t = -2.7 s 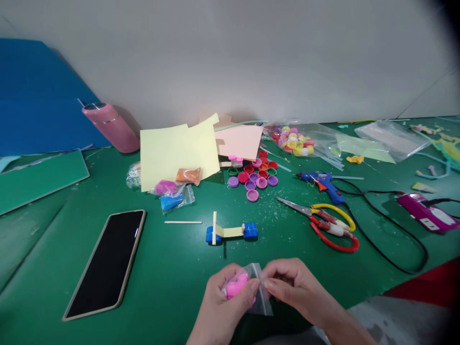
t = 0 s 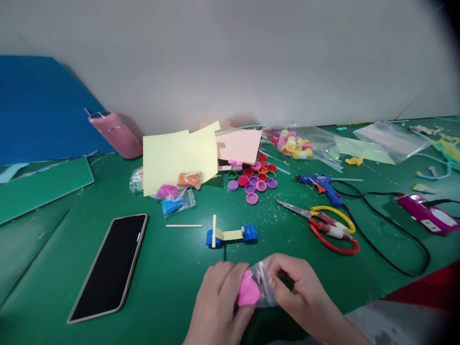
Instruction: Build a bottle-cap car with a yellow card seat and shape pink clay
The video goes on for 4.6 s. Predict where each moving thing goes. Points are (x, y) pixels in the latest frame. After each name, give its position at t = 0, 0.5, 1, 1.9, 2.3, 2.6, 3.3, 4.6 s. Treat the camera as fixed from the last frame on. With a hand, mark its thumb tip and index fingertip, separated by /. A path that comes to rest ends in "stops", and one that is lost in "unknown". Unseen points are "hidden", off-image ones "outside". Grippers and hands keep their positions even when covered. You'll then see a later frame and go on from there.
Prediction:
clear plastic bag of pink clay: (252, 288) (247, 284) (253, 284) (246, 282) (246, 282) (246, 283) (247, 267) (245, 276)
left hand: (249, 294)/(250, 266) (242, 291)/(248, 272) (247, 290)/(251, 280) (245, 295)/(239, 256) (240, 271)/(240, 265) (234, 269)/(236, 266) (223, 265)/(230, 266) (248, 283)/(253, 293)
right hand: (272, 282)/(277, 293) (263, 293)/(251, 281) (258, 293)/(245, 276) (263, 285)/(256, 281) (257, 295)/(247, 273) (258, 288)/(252, 281) (263, 264)/(262, 267) (259, 284)/(248, 270)

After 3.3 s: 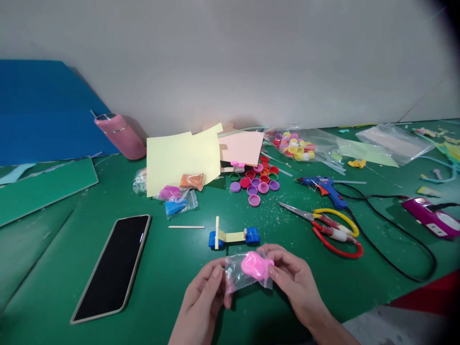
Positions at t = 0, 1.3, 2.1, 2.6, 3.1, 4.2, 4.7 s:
clear plastic bag of pink clay: (250, 269) (248, 278) (248, 281) (248, 286) (248, 286) (260, 309) (251, 315)
left hand: (226, 267)/(233, 269) (251, 285)/(256, 296) (255, 289)/(251, 323) (246, 315)/(248, 310) (260, 300)/(261, 270) (278, 306)/(270, 308) (265, 307)/(264, 306)
right hand: (266, 267)/(265, 270) (262, 287)/(251, 272) (260, 293)/(253, 275) (265, 290)/(254, 278) (258, 294)/(247, 276) (274, 294)/(259, 282) (264, 312)/(253, 300)

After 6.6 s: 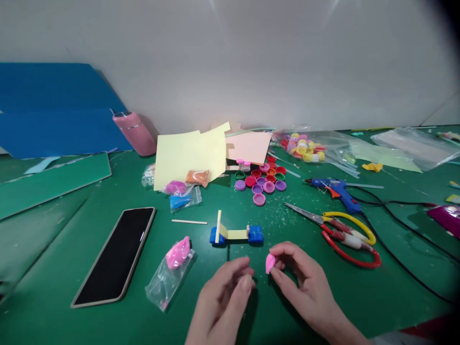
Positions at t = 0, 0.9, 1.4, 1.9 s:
small piece of pink clay: (270, 263) (264, 291) (267, 288) hidden
left hand: (250, 277)/(251, 263) (271, 283)/(273, 245) (273, 277)/(279, 242) (282, 262)/(282, 253)
right hand: (272, 267)/(270, 256) (283, 274)/(275, 256) (285, 259)/(276, 267) (338, 237)/(332, 237)

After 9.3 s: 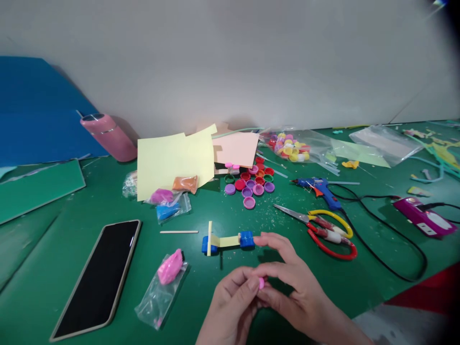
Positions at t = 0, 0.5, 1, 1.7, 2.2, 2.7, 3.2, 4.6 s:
small piece of pink clay: (261, 283) (260, 281) (253, 277) (255, 278) (263, 287) (256, 286) (261, 285) (253, 278)
left hand: (261, 281)/(264, 284) (260, 278)/(265, 274) (262, 277)/(262, 279) (261, 279)/(265, 286) (265, 282)/(264, 296) (264, 284)/(260, 297) (264, 282)/(263, 294) (263, 278)/(264, 288)
right hand: (262, 292)/(251, 279) (256, 289)/(242, 277) (253, 293)/(243, 273) (255, 291)/(246, 274) (257, 305)/(246, 280) (257, 305)/(247, 288) (255, 295)/(248, 286) (253, 293)/(242, 279)

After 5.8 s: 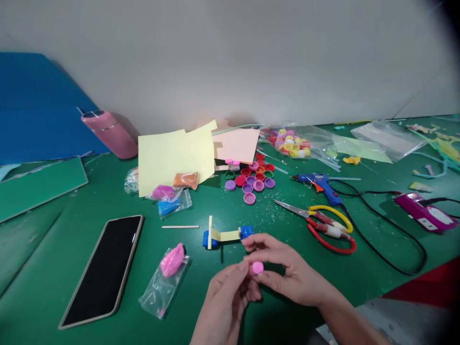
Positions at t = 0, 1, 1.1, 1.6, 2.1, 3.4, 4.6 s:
left hand: (249, 263)/(259, 273) (251, 265)/(258, 271) (250, 266)/(257, 270) (247, 267)/(258, 272) (249, 266)/(258, 273) (241, 267)/(257, 272) (255, 271)/(261, 271)
right hand: (258, 277)/(243, 267) (251, 279)/(243, 265) (250, 280)/(242, 265) (252, 280)/(243, 269) (249, 287)/(242, 255) (249, 286)/(240, 262) (251, 285)/(241, 259)

